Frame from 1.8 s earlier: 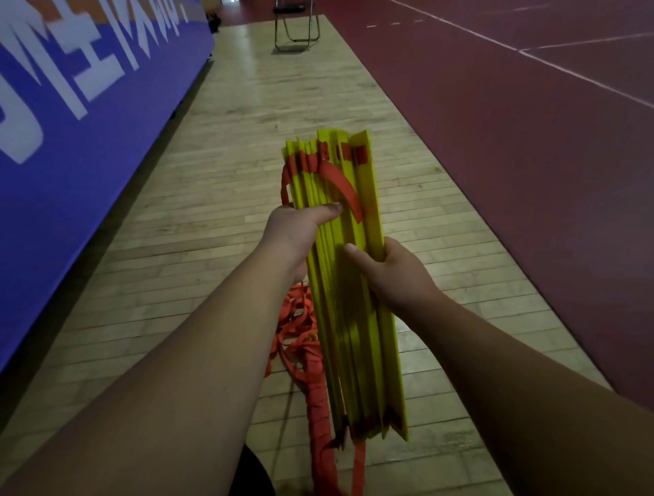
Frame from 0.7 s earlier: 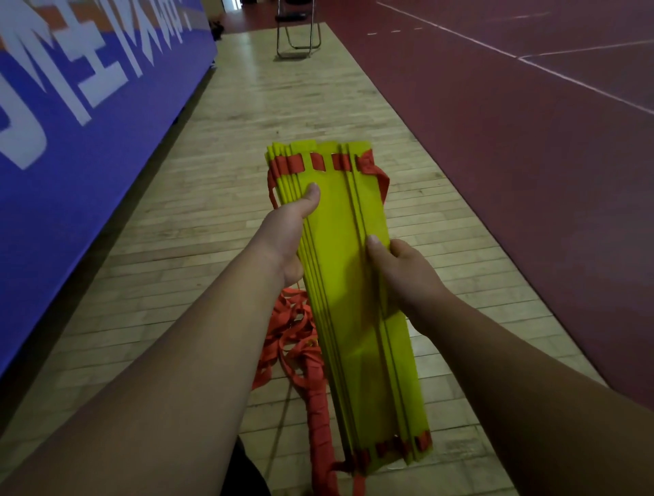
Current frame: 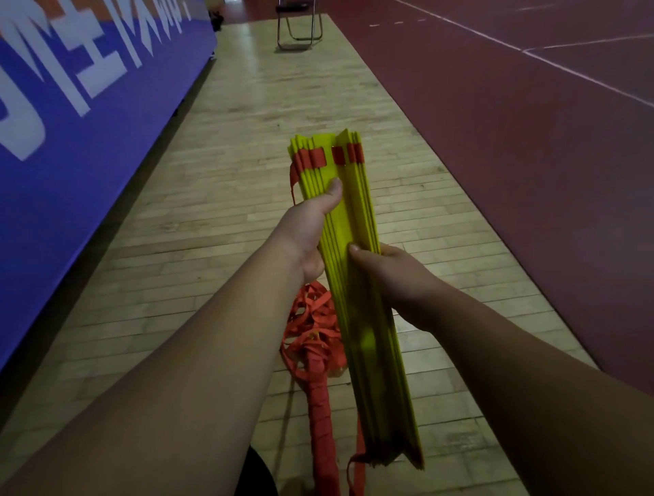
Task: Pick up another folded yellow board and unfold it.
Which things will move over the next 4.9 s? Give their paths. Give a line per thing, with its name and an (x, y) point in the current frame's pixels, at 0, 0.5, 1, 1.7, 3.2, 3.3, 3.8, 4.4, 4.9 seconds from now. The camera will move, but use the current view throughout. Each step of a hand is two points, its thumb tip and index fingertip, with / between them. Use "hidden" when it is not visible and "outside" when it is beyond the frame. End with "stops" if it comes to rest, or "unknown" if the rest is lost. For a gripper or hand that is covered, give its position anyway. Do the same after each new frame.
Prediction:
folded yellow slat board: (358, 291) (359, 296) (365, 301) (366, 311) (367, 322) (369, 321) (378, 295) (377, 298) (395, 245)
left hand: (346, 173)/(344, 195) (353, 167)/(349, 199) (342, 169)/(364, 204) (364, 198)/(357, 195) (347, 199)/(338, 170) (343, 195)/(333, 168) (362, 177)/(340, 192) (355, 179)/(357, 198) (359, 197)/(367, 242)
right hand: (350, 246)/(342, 257) (339, 255)/(338, 261) (337, 254)/(333, 273) (340, 274)/(340, 295) (332, 287)/(337, 292) (334, 287)/(336, 292) (343, 272)/(352, 275) (342, 274)/(341, 278) (367, 239)/(374, 244)

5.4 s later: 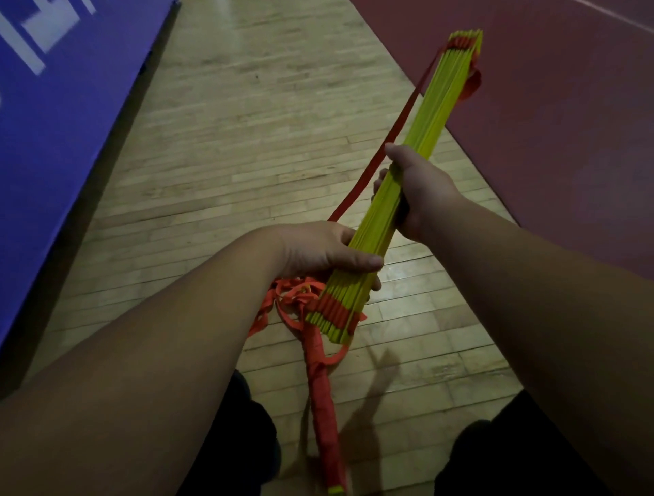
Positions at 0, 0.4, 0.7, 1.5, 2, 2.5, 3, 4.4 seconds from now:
folded yellow slat board: (394, 189) (408, 181) (415, 197) (424, 202) (425, 201) (425, 198) (390, 219) (414, 226)
long red strap: (294, 297) (294, 297) (294, 297) (317, 305) (320, 301) (321, 283) (306, 262) (295, 264)
left hand: (382, 270)/(370, 263) (404, 247)/(383, 245) (423, 237)/(395, 255) (368, 303)/(364, 300) (379, 289)/(352, 291) (363, 255)/(347, 262) (344, 171)/(337, 190) (334, 187)/(319, 215)
right hand: (378, 148)/(379, 167) (394, 147)/(392, 159) (403, 173)/(406, 180) (405, 166)/(405, 189) (405, 169)/(412, 187) (400, 180)/(415, 187) (366, 226)/(378, 216) (379, 213)/(390, 210)

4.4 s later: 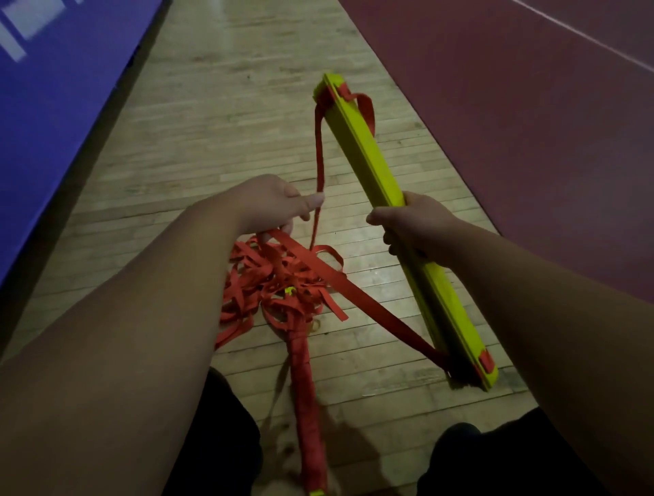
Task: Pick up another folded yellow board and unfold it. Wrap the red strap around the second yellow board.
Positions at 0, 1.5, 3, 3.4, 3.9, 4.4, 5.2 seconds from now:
folded yellow slat board: (402, 231) (386, 244) (420, 251) (422, 259) (424, 249) (434, 260) (403, 267)
left hand: (324, 191)/(309, 218) (284, 142)/(283, 162) (288, 201)/(288, 196) (283, 193)/(275, 214) (304, 213)/(281, 238) (293, 233)/(284, 234) (317, 206)/(315, 212)
right hand: (368, 217)/(379, 215) (357, 248)/(365, 244) (385, 217)/(396, 229) (398, 201)/(404, 224) (395, 217)/(414, 216) (396, 220)/(409, 230) (379, 233)/(401, 233)

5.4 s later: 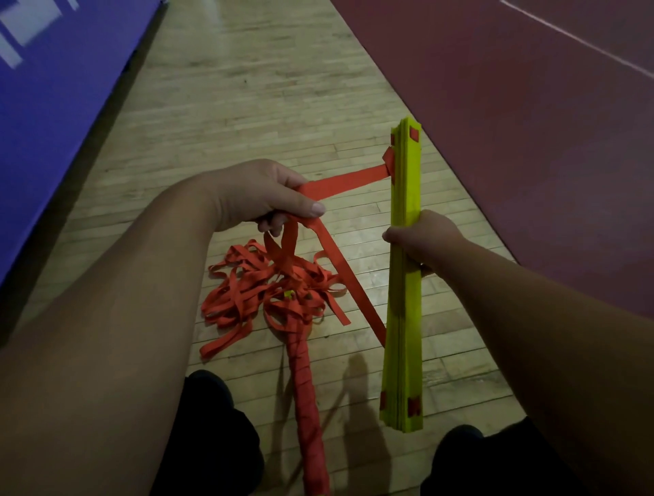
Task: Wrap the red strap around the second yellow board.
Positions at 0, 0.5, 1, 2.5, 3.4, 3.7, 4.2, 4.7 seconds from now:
folded yellow slat board: (405, 271) (400, 263) (399, 249) (383, 259) (369, 259) (354, 269) (368, 251) (366, 259)
long red strap: (283, 264) (285, 260) (285, 261) (295, 276) (296, 279) (294, 277) (293, 274) (287, 272)
left hand: (325, 211)/(321, 218) (328, 200)/(319, 208) (324, 197)/(320, 202) (335, 235)/(322, 241) (333, 236)/(321, 239) (330, 239)/(315, 241) (321, 223)/(328, 234) (315, 222)/(313, 232)
right hand: (383, 236)/(406, 235) (388, 210)/(394, 224) (378, 211)/(391, 212) (365, 232)/(367, 232) (344, 209)/(344, 230) (346, 244)/(339, 244) (327, 242)/(331, 239) (325, 222)/(341, 230)

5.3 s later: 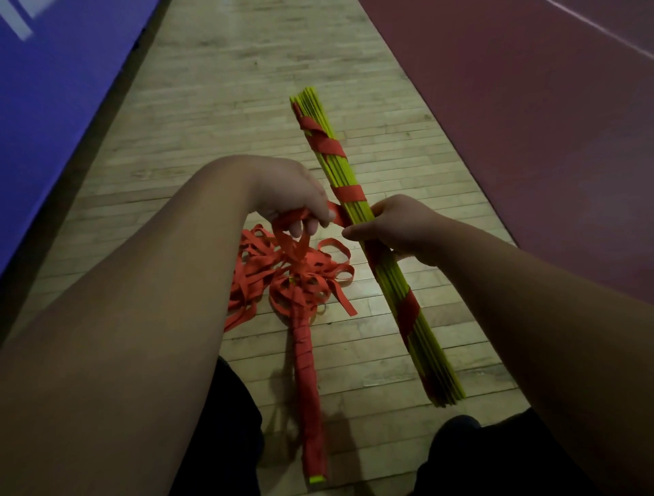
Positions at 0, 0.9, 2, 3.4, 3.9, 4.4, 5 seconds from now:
folded yellow slat board: (374, 245) (392, 220) (390, 221) (386, 230) (390, 236) (369, 242) (392, 231)
long red strap: (294, 256) (302, 250) (307, 248) (312, 244) (308, 249) stops
left hand: (329, 217)/(321, 224) (343, 171)/(339, 189) (347, 155)/(346, 177) (376, 121)/(343, 164) (364, 159)/(343, 179) (353, 117)/(346, 174) (357, 120)/(342, 168)
right hand: (341, 232)/(357, 236) (351, 213)/(373, 202) (367, 173)/(382, 187) (360, 195)/(340, 204) (345, 208)/(365, 206) (339, 217)/(354, 222) (348, 216)/(364, 210)

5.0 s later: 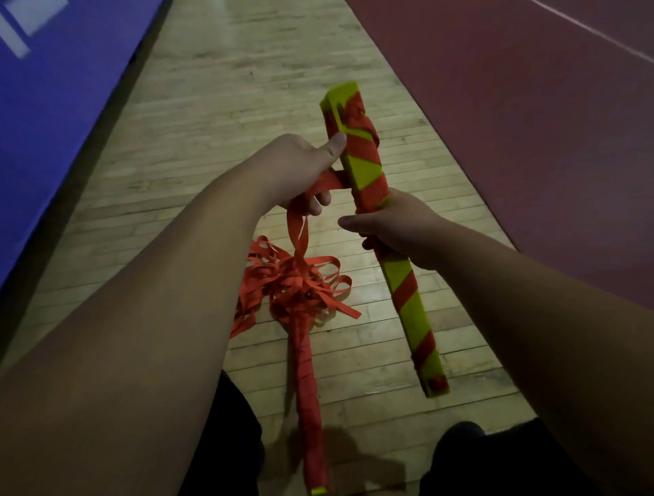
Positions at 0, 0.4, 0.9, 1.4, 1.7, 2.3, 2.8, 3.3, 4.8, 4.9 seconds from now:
folded yellow slat board: (385, 239) (375, 242) (380, 244) (362, 249) (378, 247) (375, 244) (369, 252) (386, 257) (374, 248) (378, 252)
left hand: (345, 131)/(333, 178) (348, 158)/(323, 202) (363, 144)/(350, 182) (337, 118)/(324, 163) (340, 110)/(330, 148) (351, 104)/(329, 168) (352, 99)/(332, 149) (340, 126)/(332, 163) (367, 110)/(348, 139) (371, 108)/(352, 136)
right hand: (341, 225)/(357, 219) (352, 222)/(360, 224) (355, 236)/(362, 230) (314, 226)/(341, 216) (344, 222)/(325, 208) (339, 186)/(359, 201) (331, 204)/(337, 203) (331, 211)/(354, 206) (330, 204)/(333, 192) (336, 210)/(326, 197)

